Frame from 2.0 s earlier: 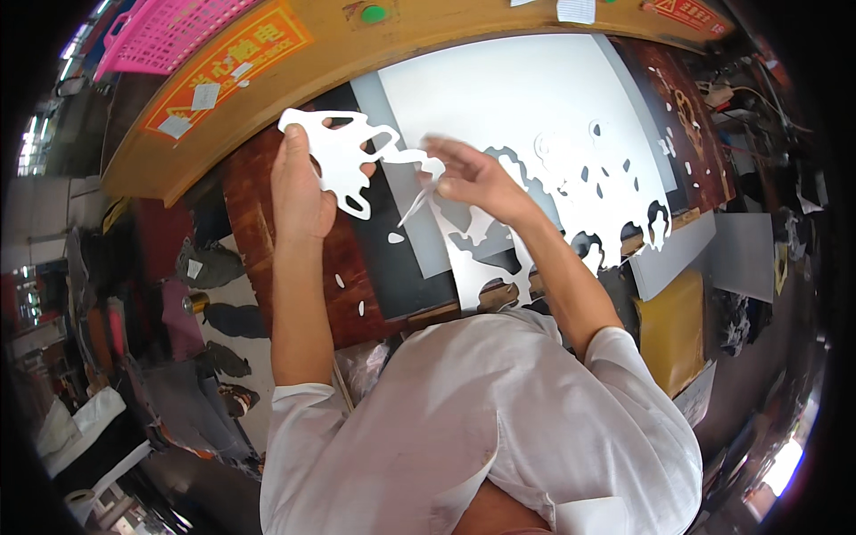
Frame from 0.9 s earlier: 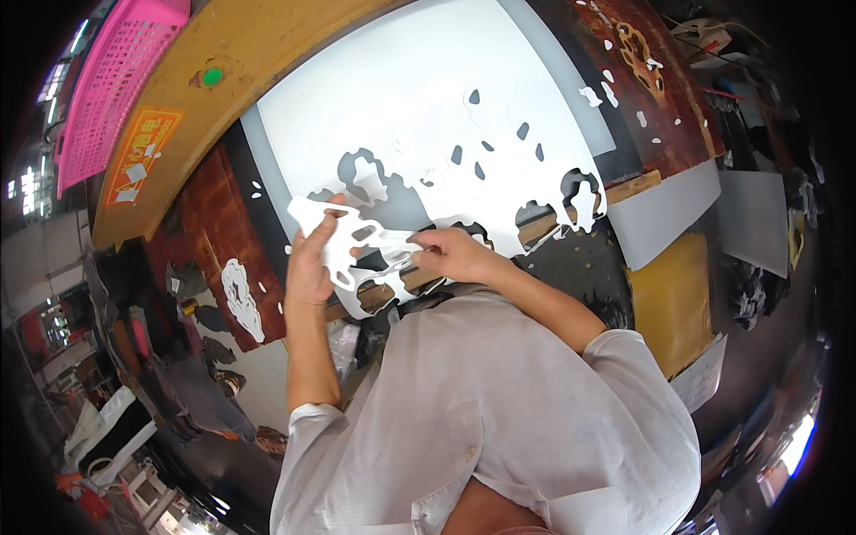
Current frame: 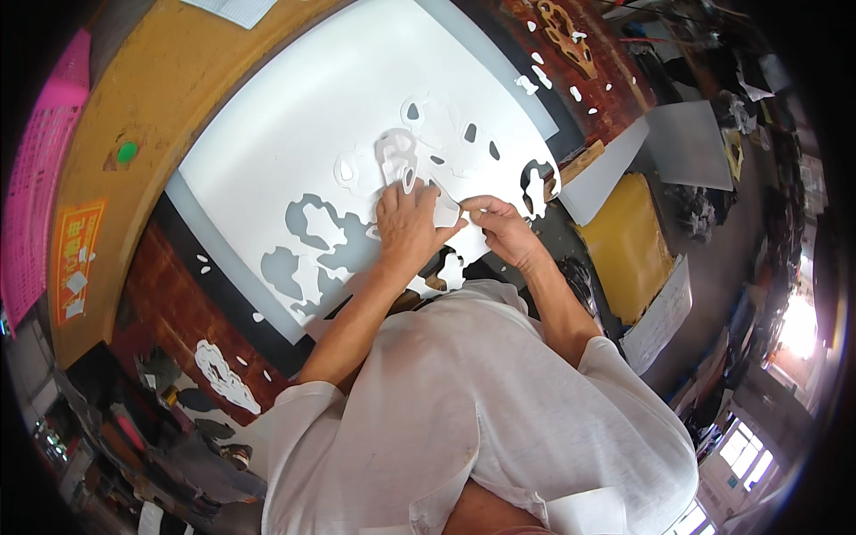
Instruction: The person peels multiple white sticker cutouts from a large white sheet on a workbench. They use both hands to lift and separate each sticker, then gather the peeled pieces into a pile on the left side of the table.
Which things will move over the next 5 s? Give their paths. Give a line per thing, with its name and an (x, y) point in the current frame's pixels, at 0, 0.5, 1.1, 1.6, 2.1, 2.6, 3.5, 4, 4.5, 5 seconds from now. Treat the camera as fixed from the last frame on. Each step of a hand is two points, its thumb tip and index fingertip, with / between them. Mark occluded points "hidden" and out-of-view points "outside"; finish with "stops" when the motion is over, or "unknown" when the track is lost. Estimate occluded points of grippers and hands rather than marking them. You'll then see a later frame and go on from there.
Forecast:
bunch of white cutouts: (397, 160) (229, 220) (334, 207) (353, 191) (359, 203) (374, 207) (330, 222) (301, 240) (276, 235) (215, 333)
white perforated cutout: (431, 177) (268, 203) (343, 195) (358, 182) (362, 193) (370, 199) (333, 212) hidden hidden hidden
left hand: (446, 222)/(432, 201) (184, 222)/(206, 205) (295, 196)/(320, 195) (316, 186)/(345, 187) (326, 203)/(355, 202) (359, 222)/(375, 223) (283, 245)/(305, 231) (261, 248)/(281, 217) (240, 240)/(247, 217) (180, 349)/(177, 308)
right hand: (470, 215)/(460, 204) (483, 220)/(475, 221) (338, 223)/(343, 216) (374, 210)/(373, 194) (378, 216)/(385, 203) (396, 214)/(394, 208) (445, 243)/(438, 240) (298, 199)/(296, 199) (371, 187)/(373, 180) (336, 162)/(319, 155)

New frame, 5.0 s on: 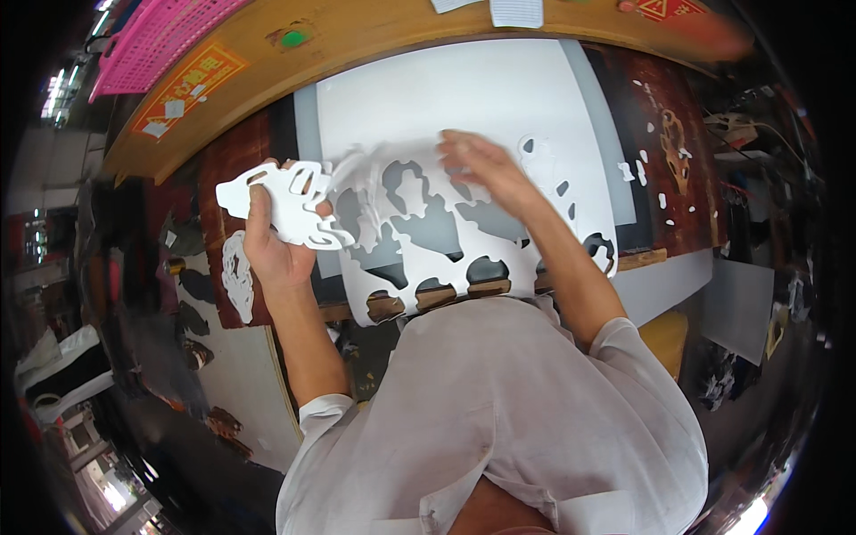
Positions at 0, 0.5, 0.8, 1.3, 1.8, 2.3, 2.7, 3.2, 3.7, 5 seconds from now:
bunch of white cutouts: (288, 201) (414, 200) (444, 214) (449, 215) (446, 220) (450, 234) (444, 221) (450, 235) (455, 243) (446, 238)
left hand: (250, 191)/(272, 161) (382, 197)/(394, 182) (442, 217)/(434, 210) (446, 213)/(453, 210) (447, 196)/(447, 198) (455, 209)/(456, 211) (442, 186)/(444, 189) (465, 216)/(465, 195) (459, 226)/(467, 201) (444, 192)/(451, 197)
right hand: (458, 143)/(443, 136) (451, 194)/(445, 162) (461, 205)/(458, 188) (459, 219)/(456, 194) (490, 196)/(490, 175) (475, 202)/(469, 193) (491, 210)/(488, 210) (468, 197)/(466, 195) (473, 213)/(463, 207) (455, 212)/(452, 190)

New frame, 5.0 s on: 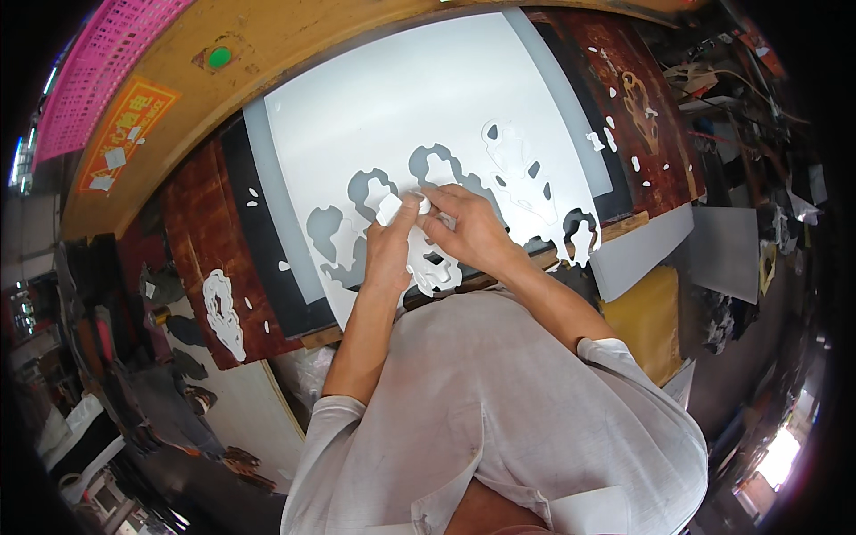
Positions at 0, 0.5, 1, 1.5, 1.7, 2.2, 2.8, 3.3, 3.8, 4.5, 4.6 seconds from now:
bunch of white cutouts: (424, 243) (433, 244) (333, 192) (464, 194) (455, 187) (385, 135) (398, 165) (425, 201) (440, 199) (461, 186) (461, 185)
white perforated cutout: (519, 175) (519, 175) (519, 175) (519, 168) (517, 168) (436, 121) (427, 144) hidden hidden hidden hidden
left hand: (413, 197)/(422, 199) (424, 207)/(427, 208) (415, 179)/(427, 152) (545, 247)/(548, 199) (543, 238)/(543, 195) (355, 113)/(357, 117) (361, 127)/(370, 134) (407, 162)/(421, 168) (422, 167)/(438, 172) (458, 173)/(454, 177) (459, 174)/(456, 177)
right hand: (428, 215)/(421, 193) (448, 211)/(434, 196) (559, 221)/(562, 219) (562, 228)/(563, 215) (559, 231)/(557, 217) (556, 227)/(544, 214) (492, 154)/(490, 124) (452, 191)/(449, 178) (474, 199)/(472, 200) (482, 172)/(475, 162) (478, 170)/(471, 160)

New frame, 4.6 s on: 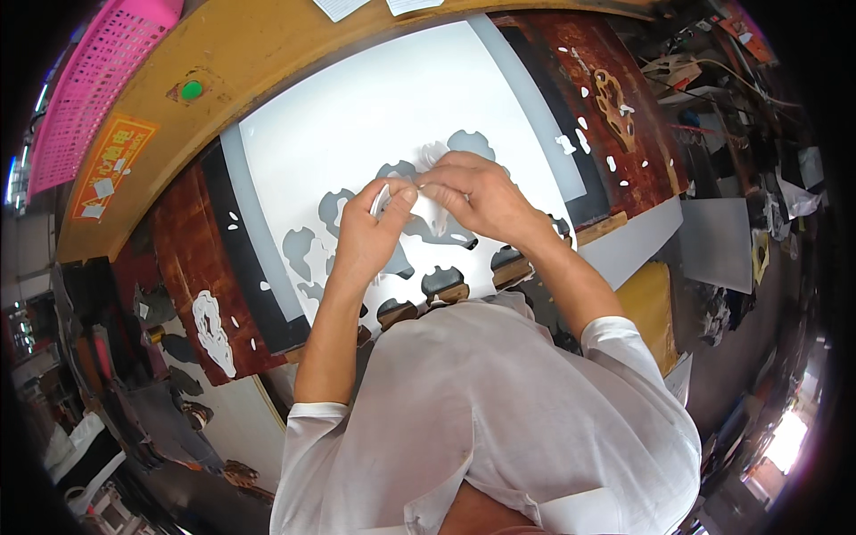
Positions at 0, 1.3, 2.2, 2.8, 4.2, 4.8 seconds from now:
bunch of white cutouts: (417, 203) (397, 188) (352, 243) (292, 254) (380, 277) (401, 321)
left hand: (415, 193)/(414, 194) (383, 146)/(399, 137) (334, 186)/(360, 195) (233, 217)/(248, 212) (372, 253)/(380, 239) (406, 295)/(394, 278)
right hand: (432, 187)/(426, 177) (447, 151)/(443, 137) (443, 195)/(432, 185) (463, 151)/(465, 120) (416, 237)/(412, 236) (421, 295)/(430, 298)

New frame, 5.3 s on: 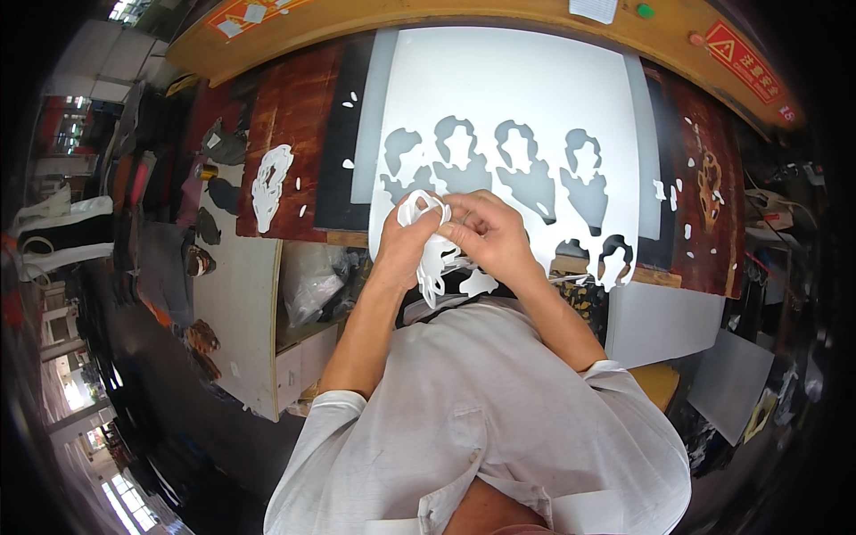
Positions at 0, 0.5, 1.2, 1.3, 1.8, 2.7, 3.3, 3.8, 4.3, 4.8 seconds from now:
bunch of white cutouts: (431, 241) (324, 201) (266, 205) (256, 197) (228, 209) (241, 207) (266, 179) (263, 153) (280, 169) (310, 185)
left hand: (439, 210)/(443, 200) (314, 175)/(324, 157) (242, 167)/(267, 155) (221, 170)/(241, 153) (201, 175)/(219, 156) (208, 174)/(220, 160) (256, 180)/(281, 165) (266, 163)/(290, 153) (257, 162)/(291, 148) (298, 190)/(314, 183)
right hand: (445, 228)/(444, 201) (450, 195)/(453, 187) (358, 140)/(358, 136) (363, 156)/(363, 154) (295, 182)/(285, 156) (281, 206)/(285, 178) (278, 167)/(290, 163) (269, 117)/(280, 105) (294, 156)/(306, 166) (329, 201)/(339, 172)

